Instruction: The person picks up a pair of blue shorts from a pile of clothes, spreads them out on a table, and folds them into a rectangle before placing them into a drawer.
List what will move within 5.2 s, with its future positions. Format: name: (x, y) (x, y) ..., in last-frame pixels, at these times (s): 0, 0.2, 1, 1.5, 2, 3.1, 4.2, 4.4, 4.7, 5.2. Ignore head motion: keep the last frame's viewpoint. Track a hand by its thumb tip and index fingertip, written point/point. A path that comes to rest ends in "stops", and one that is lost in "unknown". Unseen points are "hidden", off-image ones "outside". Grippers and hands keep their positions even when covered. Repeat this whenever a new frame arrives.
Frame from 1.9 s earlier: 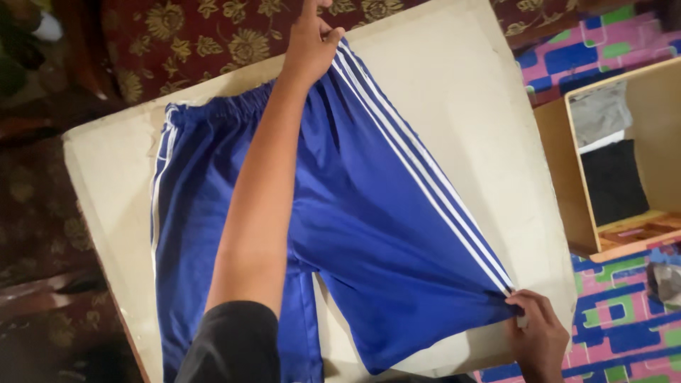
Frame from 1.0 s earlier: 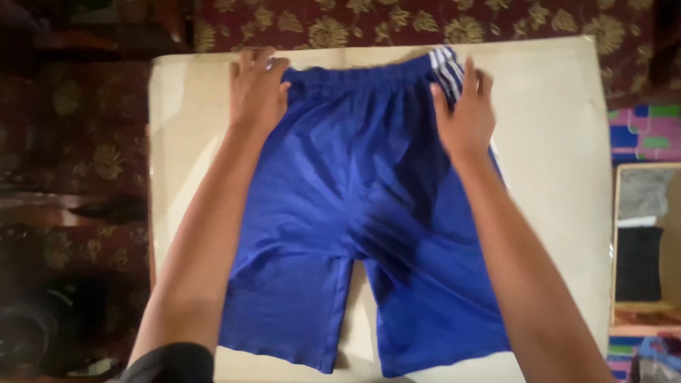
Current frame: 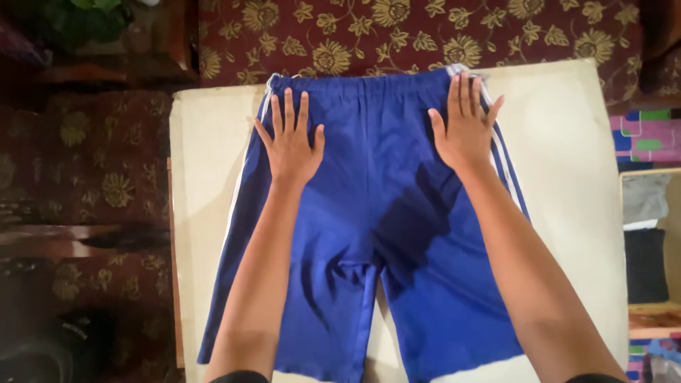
blue shorts with white stripes: (372, 213) (372, 213) (372, 213) (383, 216) (376, 237) (380, 281) (362, 262) stops
left hand: (321, 128)/(304, 94) (324, 188)/(307, 157) (276, 349)/(241, 341) (229, 326)/(219, 332) (217, 356)/(213, 351) outside outside/(447, 377) outside/(445, 363) outside/(438, 369) outside/(433, 373)
right hand: (432, 113)/(458, 79) (419, 197)/(439, 163) (480, 342)/(494, 326) (564, 309)/(574, 313) (581, 352)/(601, 349) outside (466, 323)/(473, 288) (494, 382)/(513, 347) outside/(507, 366) (465, 333)/(479, 299)

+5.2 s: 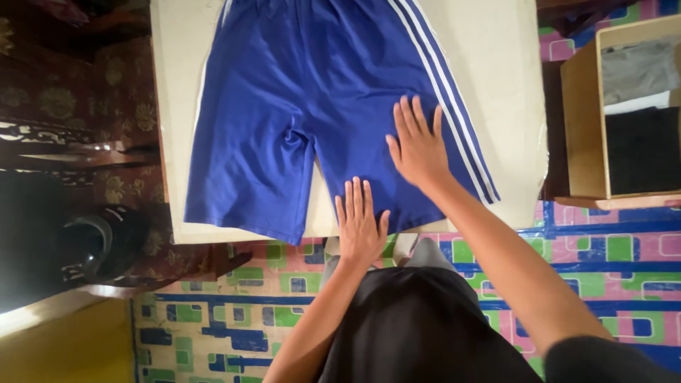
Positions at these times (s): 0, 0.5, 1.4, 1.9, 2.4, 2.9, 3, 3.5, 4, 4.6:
left hand: (386, 212)/(363, 183) (318, 235)/(319, 229) (188, 193)/(167, 169) (194, 150)/(186, 124) (202, 137)/(194, 112) (208, 153)/(188, 131) (209, 160)/(185, 140) (205, 151)/(187, 139) (207, 13)/outside outside
right hand: (387, 142)/(397, 109) (333, 233)/(325, 216) (198, 183)/(190, 151) (212, 151)/(215, 123) (213, 150)/(215, 130) (230, 37)/(227, 3) (226, 23)/outside (183, 45)/(189, 29) (161, 214)/(187, 216) (228, 208)/(234, 204)

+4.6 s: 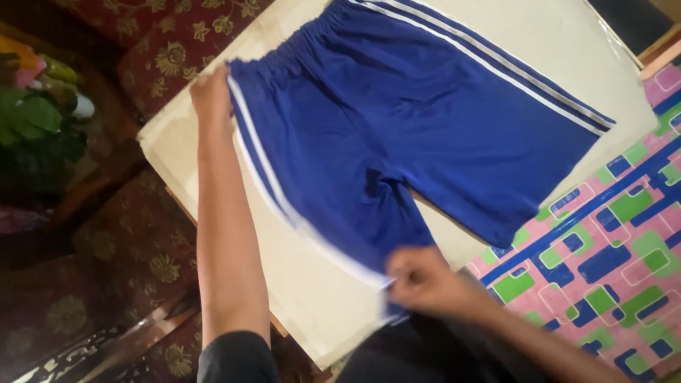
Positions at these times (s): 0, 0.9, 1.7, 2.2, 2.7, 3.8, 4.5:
blue shorts with white stripes: (388, 138) (446, 91) (446, 90) (437, 88) (443, 101) (465, 124) (457, 97)
left hand: (226, 68)/(227, 82) outside outside (471, 142)/(444, 146) (453, 184)/(445, 189) (508, 243)/(487, 251) (489, 226)/(467, 229)
right hand: (400, 284)/(405, 276) (595, 103)/(595, 92) (625, 84)/(623, 80) (608, 85)/(615, 83) (594, 108)/(602, 94) (626, 152)/(641, 136) (423, 43)/(401, 17)

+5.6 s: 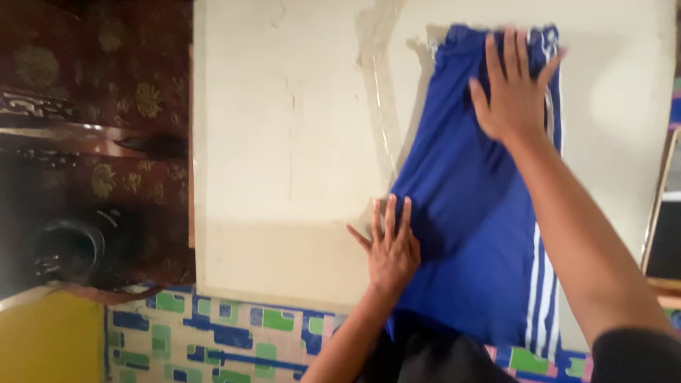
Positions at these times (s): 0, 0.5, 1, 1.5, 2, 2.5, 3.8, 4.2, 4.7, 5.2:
blue shorts with white stripes: (479, 197) (479, 197) (479, 197) (479, 197) (476, 229) (468, 231) (448, 210) (436, 193) (446, 203) (451, 206)
left hand: (409, 235)/(406, 203) (412, 231)/(407, 196) (496, 206)/(492, 173) (444, 299)/(439, 268) (412, 347)/(402, 326) (391, 343)/(379, 332) (384, 184)/(370, 202) (380, 154)/(362, 150) (386, 149)/(380, 141) (393, 144)/(370, 129)
right hand: (470, 81)/(491, 37) (461, 245)/(489, 213) (481, 317)/(507, 286) (506, 313)/(528, 284) (541, 355)/(568, 338) (514, 371)/(523, 369) (561, 206)/(581, 197) (521, 171)/(533, 165) (550, 170)/(557, 161) (554, 177)/(595, 158)

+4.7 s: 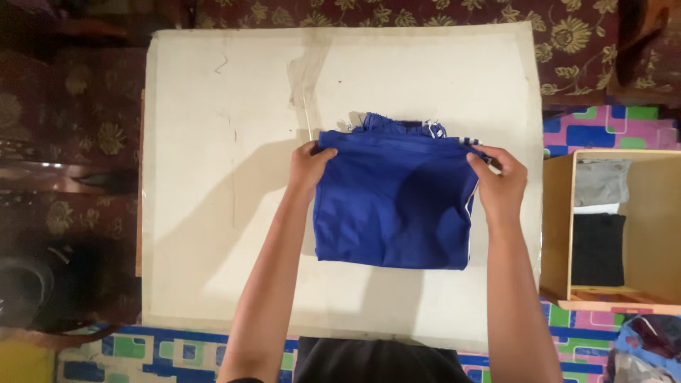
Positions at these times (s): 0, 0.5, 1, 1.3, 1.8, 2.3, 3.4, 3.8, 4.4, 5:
blue shorts with white stripes: (394, 197) (396, 198) (397, 189) (397, 226) (389, 261) (389, 261) (389, 261) (389, 261) (399, 258) (398, 254)
left hand: (335, 150)/(331, 145) (337, 143)/(318, 132) (326, 242)/(315, 240) (320, 278)/(307, 275) (363, 268)/(361, 232) (380, 240)/(367, 209) (354, 233)/(344, 201) (349, 297)/(336, 264) (322, 316)/(311, 314) (321, 319)/(329, 301)
right hand: (467, 157)/(473, 150) (471, 163)/(502, 146) (452, 264)/(463, 264) (450, 302)/(463, 303) (397, 259)/(409, 231) (423, 232)/(456, 211) (424, 251)/(449, 224) (410, 308)/(423, 276) (449, 332)/(468, 328) (457, 343)/(451, 327)

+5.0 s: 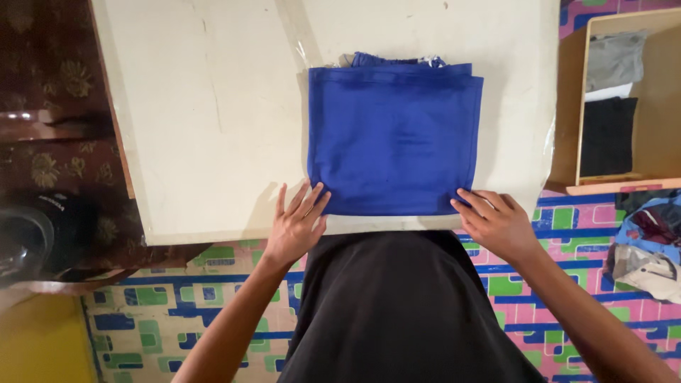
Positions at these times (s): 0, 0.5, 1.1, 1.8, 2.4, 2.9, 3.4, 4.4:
blue shorts with white stripes: (394, 138) (400, 166) (398, 142) (397, 144) (397, 144) (395, 139) (388, 156) (519, 292)
left hand: (323, 217)/(328, 197) (324, 226)/(324, 216) (339, 137)/(318, 124) (378, 140)/(369, 106) (336, 126)/(322, 98) (346, 138)/(337, 105) (331, 184)/(315, 178) (513, 308)/(507, 260)
right hand: (464, 217)/(456, 202) (480, 226)/(474, 215) (462, 132)/(491, 104) (394, 145)/(408, 108) (442, 129)/(464, 97) (385, 131)/(392, 92) (401, 148)/(420, 120) (569, 326)/(545, 295)

